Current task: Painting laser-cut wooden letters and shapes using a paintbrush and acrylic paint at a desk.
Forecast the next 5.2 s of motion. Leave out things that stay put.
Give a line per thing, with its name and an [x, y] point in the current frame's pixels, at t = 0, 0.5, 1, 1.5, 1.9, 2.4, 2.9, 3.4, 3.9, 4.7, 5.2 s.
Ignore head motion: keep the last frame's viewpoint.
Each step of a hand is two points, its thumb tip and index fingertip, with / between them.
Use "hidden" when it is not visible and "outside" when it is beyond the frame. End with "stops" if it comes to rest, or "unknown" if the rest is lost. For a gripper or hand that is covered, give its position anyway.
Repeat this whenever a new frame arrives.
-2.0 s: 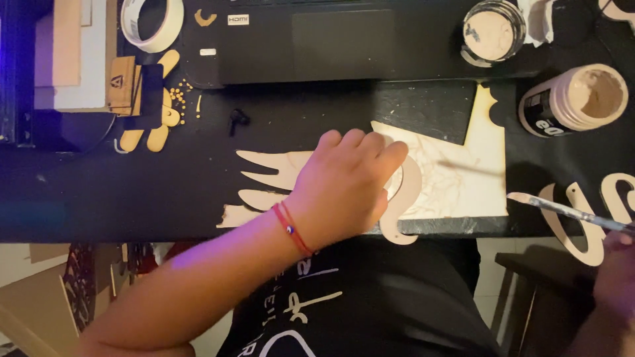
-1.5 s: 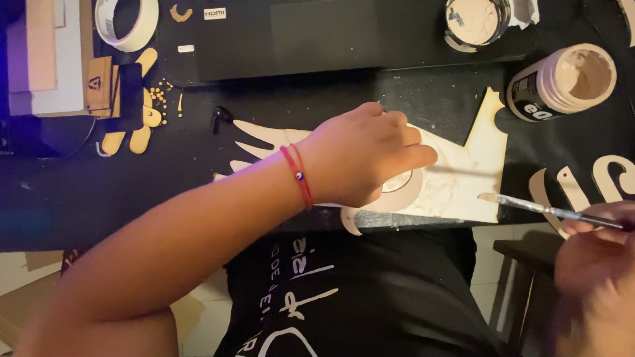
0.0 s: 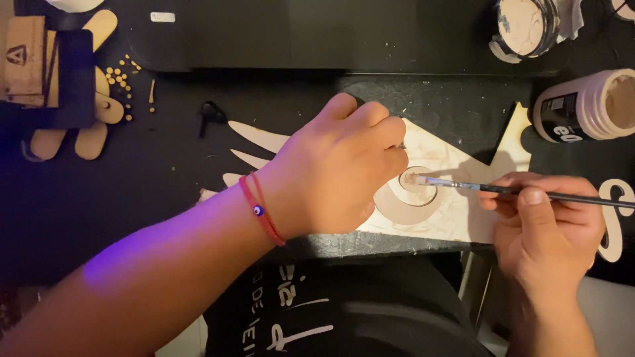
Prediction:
black-handled paintbrush: [516, 191] [524, 203] [515, 196] [515, 187] [517, 187] [514, 192] [513, 198] [516, 204] [532, 200] [526, 197] [524, 181]
left hand: [360, 175]/[373, 174] [361, 176]/[372, 177] [359, 172]/[369, 182] [359, 174]/[366, 181] [358, 174]/[368, 181] [357, 171]/[369, 180] [358, 170]/[367, 182] stops
right hand: [532, 190]/[531, 188] [542, 200]/[548, 200] [548, 192]/[546, 198] [549, 185]/[550, 188] [553, 184]/[551, 190] [535, 186]/[542, 189] [532, 191]/[535, 195] [537, 199]/[539, 199] [558, 196]/[559, 201] [534, 193]/[537, 196] [526, 178]/[539, 176]

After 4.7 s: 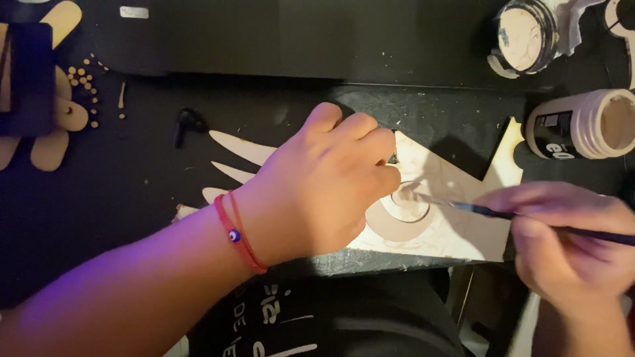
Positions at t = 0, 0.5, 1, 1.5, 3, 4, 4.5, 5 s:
black-handled paintbrush: [521, 218] [520, 202] [530, 208] [536, 214] [491, 309] [522, 283] [506, 265] [533, 277]
right hand: [529, 214]/[532, 217] [522, 199]/[535, 197] [537, 208]/[547, 206] [540, 214]/[549, 212] [503, 350]/[501, 313] [522, 282]/[523, 286] [512, 254]/[512, 282] [586, 298]/[529, 279]

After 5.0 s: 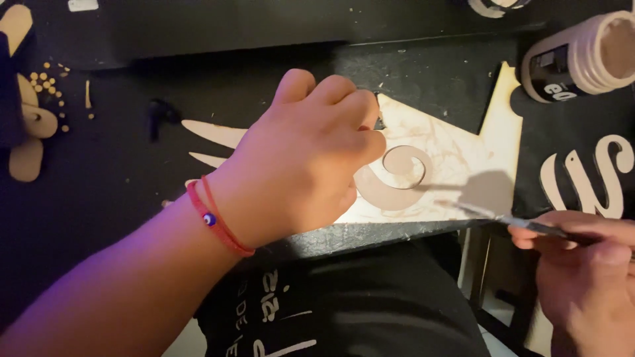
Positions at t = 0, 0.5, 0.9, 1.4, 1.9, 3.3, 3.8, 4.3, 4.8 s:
black-handled paintbrush: [546, 229] [532, 209] [531, 210] [544, 218] [537, 195] [545, 187] [524, 165] [513, 169] [509, 197]
left hand: [334, 172]/[345, 166] [331, 170]/[345, 165] [331, 171]/[344, 167] [331, 167]/[346, 167] [336, 173]/[347, 168] [331, 167]/[342, 167] [328, 164]/[340, 167] [329, 166]/[339, 168] [327, 162]/[333, 171]
right hand: [604, 242]/[543, 232] [581, 214]/[541, 214] [558, 214]/[540, 215] [572, 220]/[546, 221] [541, 193]/[530, 187] [562, 178]/[548, 182] [514, 162]/[520, 150] [501, 166]/[501, 161] [491, 192]/[489, 184]

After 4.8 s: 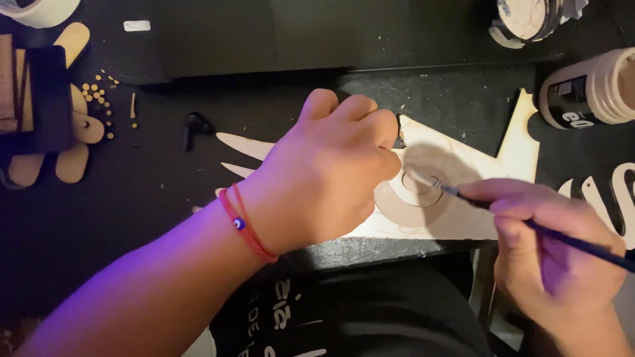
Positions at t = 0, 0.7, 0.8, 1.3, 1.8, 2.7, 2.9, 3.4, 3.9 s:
black-handled paintbrush: [526, 223] [539, 225] [530, 210] [534, 204] [541, 224] [575, 188] [577, 214] [558, 287] [548, 312]
curly S-shaped wooden letter: [392, 210] [391, 211] [391, 211] [392, 210] [392, 210] [394, 206] [393, 207] [393, 206] [406, 211]
left hand: [348, 180]/[355, 189] [348, 181]/[354, 190] [348, 182]/[355, 189] [350, 185]/[357, 188] [348, 184]/[356, 188] [348, 180]/[361, 189] [349, 181]/[363, 190] [344, 182]/[359, 190] [369, 211]/[387, 189]
right hand: [508, 217]/[506, 209] [549, 229]/[543, 238] [552, 214]/[546, 227] [543, 210]/[539, 211] [563, 233]/[559, 238] [551, 186]/[548, 183] [579, 210]/[583, 210] [542, 283]/[544, 280] [565, 350]/[572, 325]

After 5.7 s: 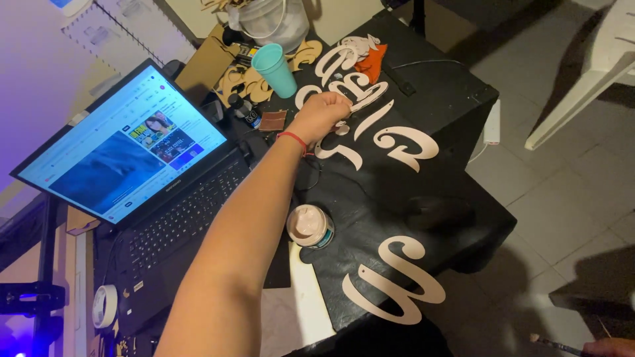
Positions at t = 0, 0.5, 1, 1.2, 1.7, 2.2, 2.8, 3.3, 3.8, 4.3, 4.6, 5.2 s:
black-handled paintbrush: hidden [580, 355] [576, 351] [578, 351] [580, 351] [586, 356] outside outside outside outside outside outside
curly S-shaped wooden letter: [355, 107] [388, 120] [368, 185] [362, 193] [366, 184] [351, 179] stops
cursive wooden letter M: [395, 283] [395, 283] [395, 283] [395, 283] [395, 283] [395, 283] [395, 283] [399, 282] [357, 316] outside outside outside
left hand: [346, 112]/[338, 116] [375, 129]/[370, 131] [347, 182]/[359, 184] [341, 187]/[353, 191] [349, 184]/[358, 176] [335, 177]/[347, 170] [357, 208]/[360, 217] [363, 325]/[372, 272] outside/[279, 356] outside outside outside

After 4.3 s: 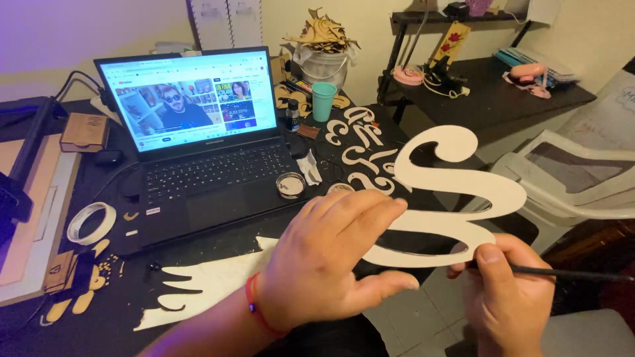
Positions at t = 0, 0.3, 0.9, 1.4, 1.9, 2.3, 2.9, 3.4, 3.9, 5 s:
black-handled paintbrush: [531, 271] [514, 283] [509, 288] [508, 292] [508, 296] [506, 282] [593, 210] [495, 291] [472, 286] [522, 235]
cursive wooden letter M: [444, 203] [433, 217] [417, 235] [411, 249] [419, 252] [431, 288] [442, 227] [403, 190] [408, 193] [381, 181]
left hand: [414, 277]/[400, 204] [362, 242]/[380, 225] [342, 254]/[353, 247] [346, 254]/[348, 265] [351, 257]/[345, 272] [366, 314]/[378, 287] [401, 301]/[406, 266] [391, 267]/[389, 238] [389, 266]/[388, 241] [313, 245]/[318, 258]
right hand: [484, 247]/[466, 253] [477, 262]/[461, 264] [467, 267]/[452, 278] [468, 274]/[455, 286] [468, 278]/[455, 285] [491, 278]/[480, 254] [602, 220]/[620, 193] [470, 274]/[458, 245] [445, 271]/[430, 252] [465, 203]/[453, 238]

